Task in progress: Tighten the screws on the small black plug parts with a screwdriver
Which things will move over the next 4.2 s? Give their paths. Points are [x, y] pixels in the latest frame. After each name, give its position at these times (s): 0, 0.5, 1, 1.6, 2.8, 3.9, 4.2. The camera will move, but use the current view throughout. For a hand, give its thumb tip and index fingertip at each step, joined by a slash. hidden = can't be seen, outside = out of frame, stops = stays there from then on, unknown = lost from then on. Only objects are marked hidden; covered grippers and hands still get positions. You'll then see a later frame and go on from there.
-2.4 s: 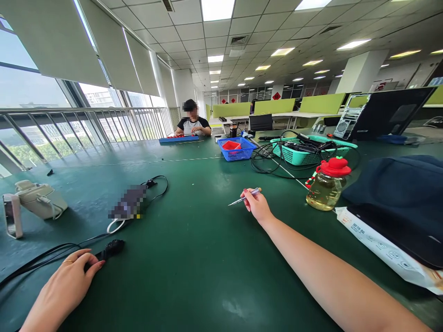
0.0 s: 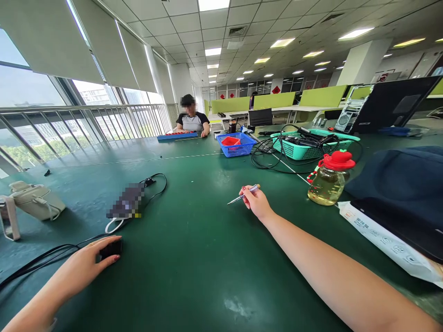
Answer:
silver screwdriver: [244, 195] [241, 195] [241, 190] [240, 204] [232, 227] stops
small black plug body: [113, 248] [180, 226] [228, 205] [222, 207] stops
left hand: [116, 250]/[121, 237] [183, 230]/[186, 220] [229, 209]/[230, 202] [225, 210]/[224, 202] stops
right hand: [241, 186]/[241, 195] [239, 188]/[238, 195] [242, 186]/[239, 188] [235, 196]/[238, 207] [220, 233]/[227, 227] [223, 224]/[228, 229] [223, 224]/[228, 228]

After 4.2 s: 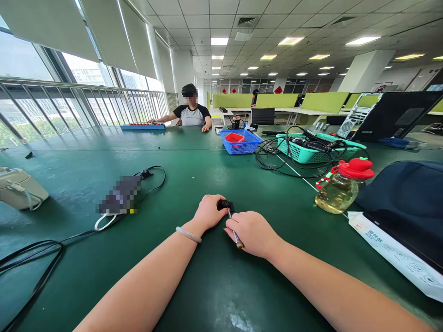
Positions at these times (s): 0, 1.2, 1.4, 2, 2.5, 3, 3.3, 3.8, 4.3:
silver screwdriver: [235, 232] [241, 222] [250, 208] [251, 198] [250, 198] [250, 199] [251, 200] [255, 200] [245, 208]
left hand: [227, 209]/[227, 204] [227, 209]/[227, 203] [228, 209]/[227, 202] [232, 218]/[230, 206] [233, 223]/[232, 212] [233, 223]/[231, 211] [233, 220]/[232, 210] [232, 219]/[232, 205] [232, 220]/[228, 207]
right hand: [228, 227]/[234, 232] [233, 217]/[235, 224] [240, 200]/[242, 211] [250, 192]/[253, 195] [250, 194]/[258, 185] [251, 191]/[258, 189] [253, 191]/[259, 191] [256, 190]/[261, 183] [239, 211]/[237, 201]

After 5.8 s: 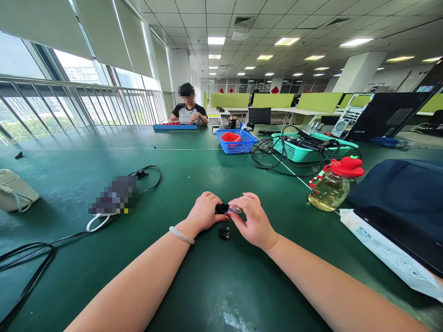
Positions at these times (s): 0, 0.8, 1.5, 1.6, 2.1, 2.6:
silver screwdriver: [235, 209] [232, 211] [240, 202] [240, 202] [263, 195] [259, 197]
left hand: [228, 218]/[223, 207] [227, 216]/[222, 208] [228, 217]/[224, 208] [228, 215]/[224, 207] [214, 201]/[213, 200] [232, 216]/[230, 203]
right hand: [233, 210]/[228, 205] [230, 212]/[228, 210] [238, 200]/[237, 203] [237, 200]/[237, 203] [267, 181]/[269, 187] [264, 183]/[265, 188]

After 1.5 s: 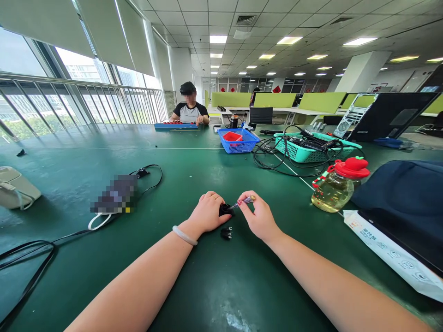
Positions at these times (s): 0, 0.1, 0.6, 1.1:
silver screwdriver: [242, 202] [242, 202] [265, 195] [261, 197]
left hand: [229, 217]/[226, 208] [230, 215]/[226, 207] [216, 201]/[215, 199] [234, 216]/[232, 203]
right hand: [240, 200]/[240, 203] [240, 200]/[239, 203] [270, 181]/[272, 187] [266, 183]/[268, 188]

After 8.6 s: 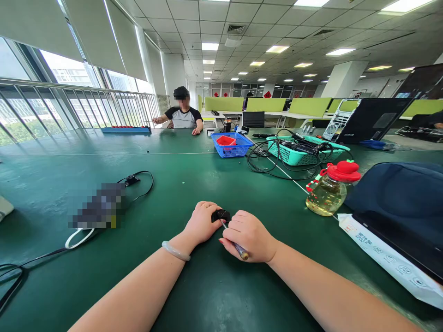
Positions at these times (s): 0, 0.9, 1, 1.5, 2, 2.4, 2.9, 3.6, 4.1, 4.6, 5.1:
silver screwdriver: [235, 243] [229, 242] [229, 241] [229, 240] [228, 239] [236, 225] [235, 228] [235, 228] [237, 227] stops
left hand: [220, 220]/[222, 213] [215, 215]/[217, 207] stops
right hand: [222, 239]/[230, 244] [218, 240]/[225, 241] [218, 240]/[225, 241] [218, 238]/[225, 240] [218, 239]/[224, 239] [227, 220]/[228, 227] [228, 223]/[225, 222] [227, 223]/[226, 223] [230, 222]/[229, 222] stops

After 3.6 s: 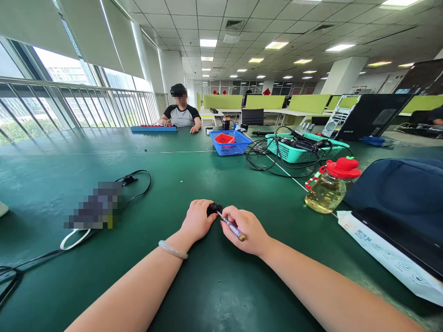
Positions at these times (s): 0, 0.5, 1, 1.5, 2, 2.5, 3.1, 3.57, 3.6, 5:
silver screwdriver: [233, 227] [235, 225] [235, 225] [236, 225] [236, 225] [239, 218] [246, 204] [241, 212] [241, 212] [231, 234]
right hand: [225, 222]/[224, 221] [227, 221]/[226, 221] [228, 220]/[228, 220] [229, 220]/[228, 219] [230, 221]/[229, 221] [230, 215]/[231, 215] [244, 189]/[244, 202] [235, 201]/[236, 214] [235, 202]/[236, 215] [221, 229]/[226, 234]

